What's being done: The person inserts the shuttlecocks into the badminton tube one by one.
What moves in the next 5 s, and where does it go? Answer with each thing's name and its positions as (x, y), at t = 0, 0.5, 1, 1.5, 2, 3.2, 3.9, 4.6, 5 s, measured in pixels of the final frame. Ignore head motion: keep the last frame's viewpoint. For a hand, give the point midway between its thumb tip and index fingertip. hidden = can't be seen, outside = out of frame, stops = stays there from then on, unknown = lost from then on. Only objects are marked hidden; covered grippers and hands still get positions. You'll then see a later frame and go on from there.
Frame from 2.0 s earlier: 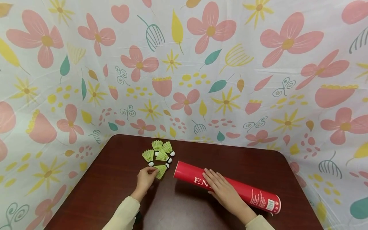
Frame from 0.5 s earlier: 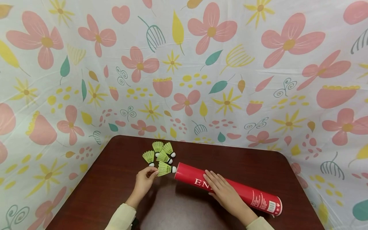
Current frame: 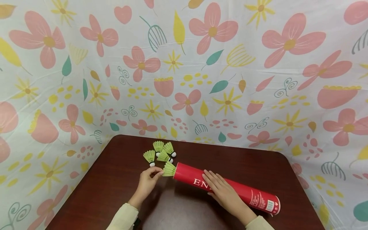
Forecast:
yellow-green shuttlecock: (150, 157) (150, 157) (150, 157) (150, 157) (150, 157) (149, 161) (155, 163) (165, 163) (172, 164)
left hand: (170, 173) (175, 173) (177, 173) (178, 174) (164, 162) (150, 161) (155, 164) (163, 166) (171, 167)

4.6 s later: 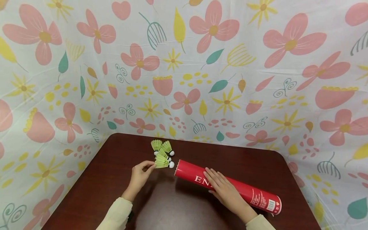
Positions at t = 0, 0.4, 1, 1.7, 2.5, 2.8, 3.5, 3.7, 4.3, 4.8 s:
yellow-green shuttlecock: (164, 163) (170, 164) (174, 166) (177, 167) hidden hidden hidden hidden hidden hidden
left hand: (162, 166) (170, 167) (175, 169) (181, 171) (179, 169) (166, 160) (163, 157) (164, 160) stops

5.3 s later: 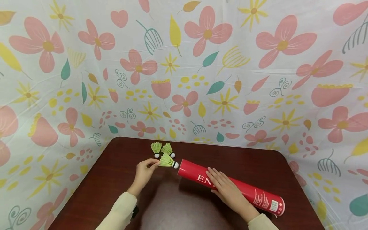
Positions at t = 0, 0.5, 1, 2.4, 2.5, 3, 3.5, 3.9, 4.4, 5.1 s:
yellow-green shuttlecock: (168, 162) (174, 165) (175, 165) hidden hidden hidden hidden hidden hidden hidden
left hand: (166, 163) (175, 167) (179, 168) (182, 171) (182, 171) (178, 166) (168, 152) (168, 147) (169, 147) (170, 155)

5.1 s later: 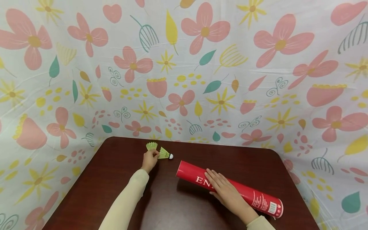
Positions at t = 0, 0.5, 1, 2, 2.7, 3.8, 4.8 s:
yellow-green shuttlecock: (165, 154) (167, 156) (167, 159) (170, 164) (171, 166) (172, 167) hidden
left hand: (166, 155) (166, 157) (166, 160) (171, 167) (174, 168) (177, 171) (177, 171)

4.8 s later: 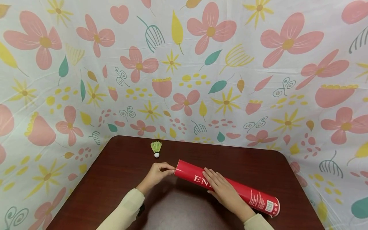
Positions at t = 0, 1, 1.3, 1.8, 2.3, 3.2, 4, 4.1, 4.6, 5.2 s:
yellow-green shuttlecock: (156, 148) (156, 148) (156, 148) (157, 151) (158, 154) (167, 159) (173, 163) stops
left hand: (181, 171) (162, 146) (162, 145) (160, 147) (158, 153) (166, 160) (173, 166) (175, 167) stops

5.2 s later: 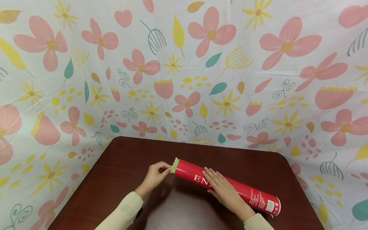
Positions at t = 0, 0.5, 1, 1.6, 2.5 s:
red badminton tube: (228, 187) (227, 187) (226, 187) (227, 184) (233, 177)
left hand: (177, 169) (181, 171) (181, 172) (173, 168) (168, 172)
right hand: (210, 182) (211, 182) (209, 182) (209, 178) (218, 166)

